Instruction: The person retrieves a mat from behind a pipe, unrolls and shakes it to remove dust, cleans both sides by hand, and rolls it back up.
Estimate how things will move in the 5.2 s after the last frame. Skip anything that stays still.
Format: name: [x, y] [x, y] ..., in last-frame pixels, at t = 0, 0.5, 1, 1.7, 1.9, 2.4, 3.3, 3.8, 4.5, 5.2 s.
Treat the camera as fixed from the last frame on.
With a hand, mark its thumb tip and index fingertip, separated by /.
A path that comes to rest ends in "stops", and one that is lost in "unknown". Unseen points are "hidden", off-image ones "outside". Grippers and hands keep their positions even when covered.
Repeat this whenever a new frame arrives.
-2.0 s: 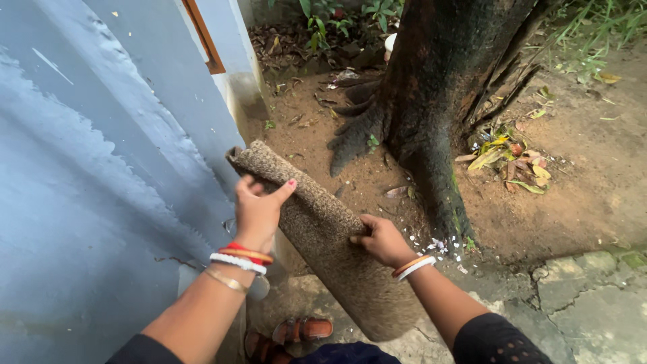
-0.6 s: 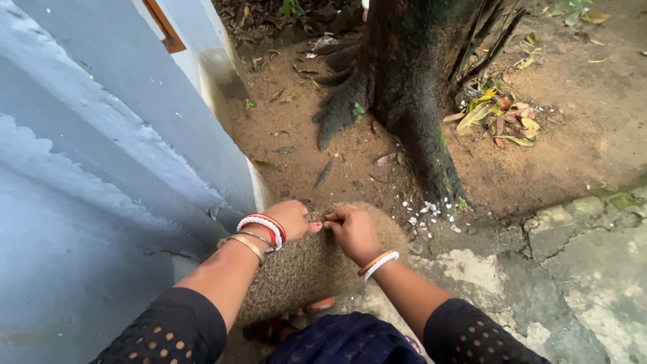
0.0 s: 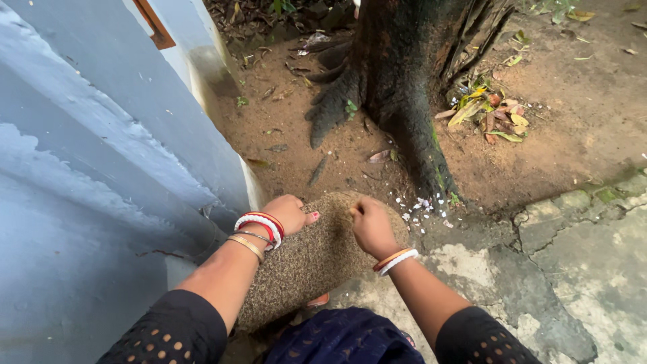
brown speckled mat: [308, 258] [305, 256] [306, 255] [308, 257] [307, 257] [312, 257] [323, 268] [325, 252] [342, 225] [374, 216]
left hand: [318, 216]/[296, 218] [312, 218]/[289, 218] [318, 213]/[297, 215] [321, 216]/[299, 219] [322, 218]/[302, 219] [322, 216]/[301, 216] [331, 240]/[314, 231] [319, 245]/[311, 233] [335, 223]/[328, 210] [369, 210]/[368, 192]
right hand: [350, 210]/[355, 213] [359, 200]/[361, 205] [323, 235]/[328, 235] [328, 235]/[331, 237] [329, 237]/[331, 237] [347, 225]/[350, 230] [367, 205]/[371, 206] [511, 173]/[514, 170] [460, 193]/[468, 190] [419, 215]/[419, 218]

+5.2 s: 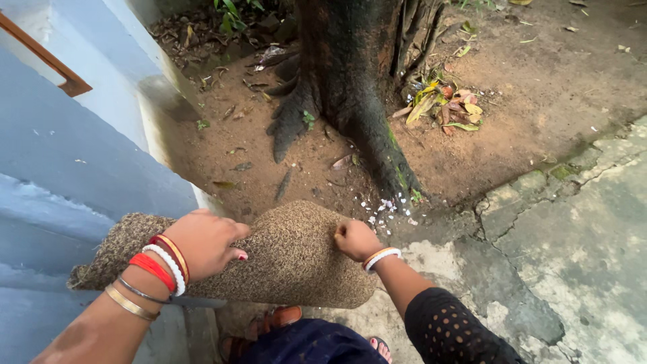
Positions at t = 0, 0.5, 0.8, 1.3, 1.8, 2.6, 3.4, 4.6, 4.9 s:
brown speckled mat: [253, 261] [265, 266] [266, 266] [265, 267] [278, 266] [280, 263] [257, 270] [236, 241] [205, 264]
left hand: [244, 256]/[247, 235] [246, 265]/[249, 244] [253, 264]/[256, 246] [248, 269]/[249, 255] [249, 267]/[259, 247] [246, 262]/[259, 244] [232, 269]/[238, 250] [159, 243]/[160, 218] [102, 266]/[99, 242]
right hand: [339, 236]/[340, 238] [428, 211]/[432, 213] [403, 213]/[403, 217] [486, 180]/[497, 177] [366, 230]/[363, 223] [345, 246]/[345, 244] [437, 201]/[478, 182] [398, 233]/[377, 239] [369, 214]/[352, 245]

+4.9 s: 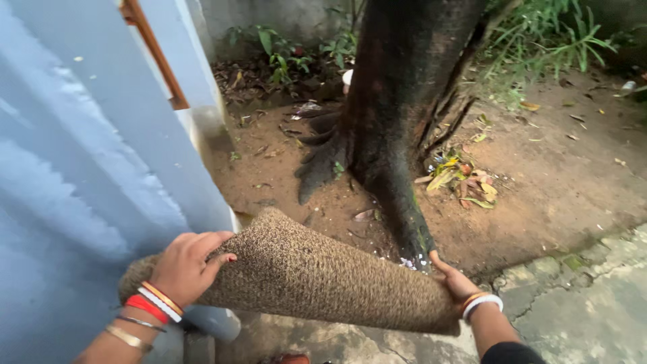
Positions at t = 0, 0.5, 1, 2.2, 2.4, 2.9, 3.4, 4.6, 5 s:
brown speckled mat: [293, 275] [304, 266] [377, 277] [313, 263] [380, 286] [270, 183] [281, 233] [247, 210] [357, 259]
left hand: [231, 257]/[230, 235] [197, 282]/[194, 268] [201, 294]/[177, 263] [202, 299]/[181, 267] [210, 300]/[193, 266] [180, 308]/[157, 280] [185, 300]/[162, 271] [186, 291]/[163, 266] [208, 282]/[187, 255]
right hand: [434, 255]/[410, 283] [382, 214]/[379, 230] [391, 236]/[410, 221] [341, 227]/[352, 214] [383, 233]/[398, 233] [225, 191]/[229, 176] [305, 194]/[319, 183] [259, 184]/[267, 175] [368, 210]/[379, 202]

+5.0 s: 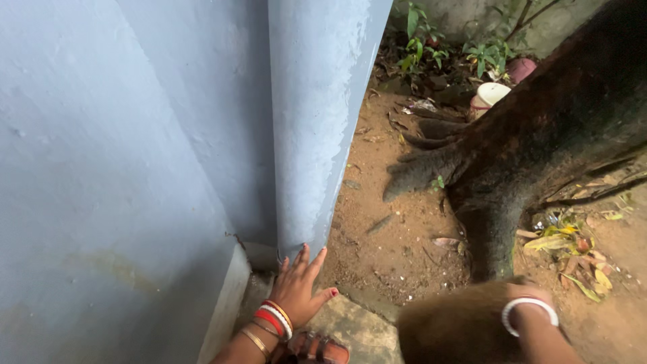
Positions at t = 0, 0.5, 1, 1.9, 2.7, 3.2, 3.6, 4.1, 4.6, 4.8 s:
brown speckled mat: [465, 326] [460, 236] [384, 241] [411, 233] [366, 299] [408, 347] [397, 339] [405, 331] [428, 354] [437, 360]
left hand: [335, 290]/[321, 247] [308, 297]/[292, 255] [299, 304]/[283, 260] [299, 311]/[282, 262] [387, 266]/[380, 245] [416, 285]/[408, 273] [402, 274]/[389, 267] [411, 263]/[401, 246] [429, 275]/[423, 260] [434, 281]/[430, 268]
right hand: [507, 282]/[522, 279] [404, 209]/[416, 197] [420, 221]/[434, 215] [386, 190]/[387, 184] [426, 224]/[420, 226] [450, 279]/[445, 283] [534, 268]/[551, 286] [588, 322]/[641, 308] [545, 317]/[587, 298] [535, 314]/[537, 314]

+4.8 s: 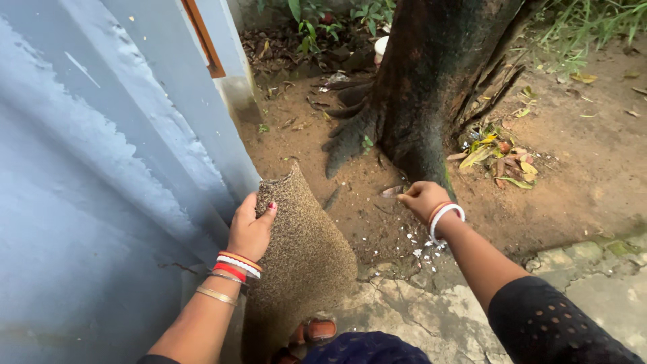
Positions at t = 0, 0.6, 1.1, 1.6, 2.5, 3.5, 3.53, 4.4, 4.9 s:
brown speckled mat: [300, 255] [339, 251] [383, 236] [405, 236] [389, 251] [349, 259] [348, 257] [335, 255] [333, 257]
left hand: [274, 202]/[273, 195] [312, 194]/[309, 182] [347, 187]/[352, 174] [366, 176]/[373, 163] [344, 186]/[350, 173] [313, 197]/[317, 185] [312, 196]/[315, 184] [298, 190]/[296, 190] [299, 192]/[298, 188]
right hand: [402, 199]/[408, 198] [402, 251]/[402, 244] [407, 255]/[404, 251] [412, 260]/[414, 253] [407, 268]/[405, 260] [507, 239]/[495, 243] [516, 236]/[506, 243] [433, 252]/[433, 254] [373, 254]/[371, 254]

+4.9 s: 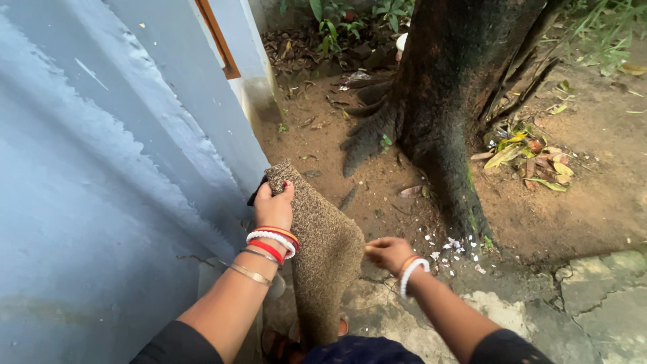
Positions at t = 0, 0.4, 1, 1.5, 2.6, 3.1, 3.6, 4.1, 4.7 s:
brown speckled mat: [321, 248] [328, 246] [337, 250] [334, 248] [321, 244] [324, 241] [325, 241] [329, 237] [340, 226]
left hand: [289, 182]/[289, 179] [301, 185]/[299, 181] [314, 194]/[313, 189] [306, 189]/[305, 185] [287, 184]/[286, 186] [283, 182]/[281, 186] [283, 183]/[282, 200] [292, 166]/[290, 168] [261, 165]/[253, 169]
right hand: [366, 248]/[365, 248] [338, 251]/[338, 254] [358, 257]/[363, 261] [434, 242]/[436, 251] [324, 243]/[329, 240] [388, 234]/[390, 235] [457, 211]/[459, 217] [339, 266]/[367, 229] [364, 210]/[367, 198]

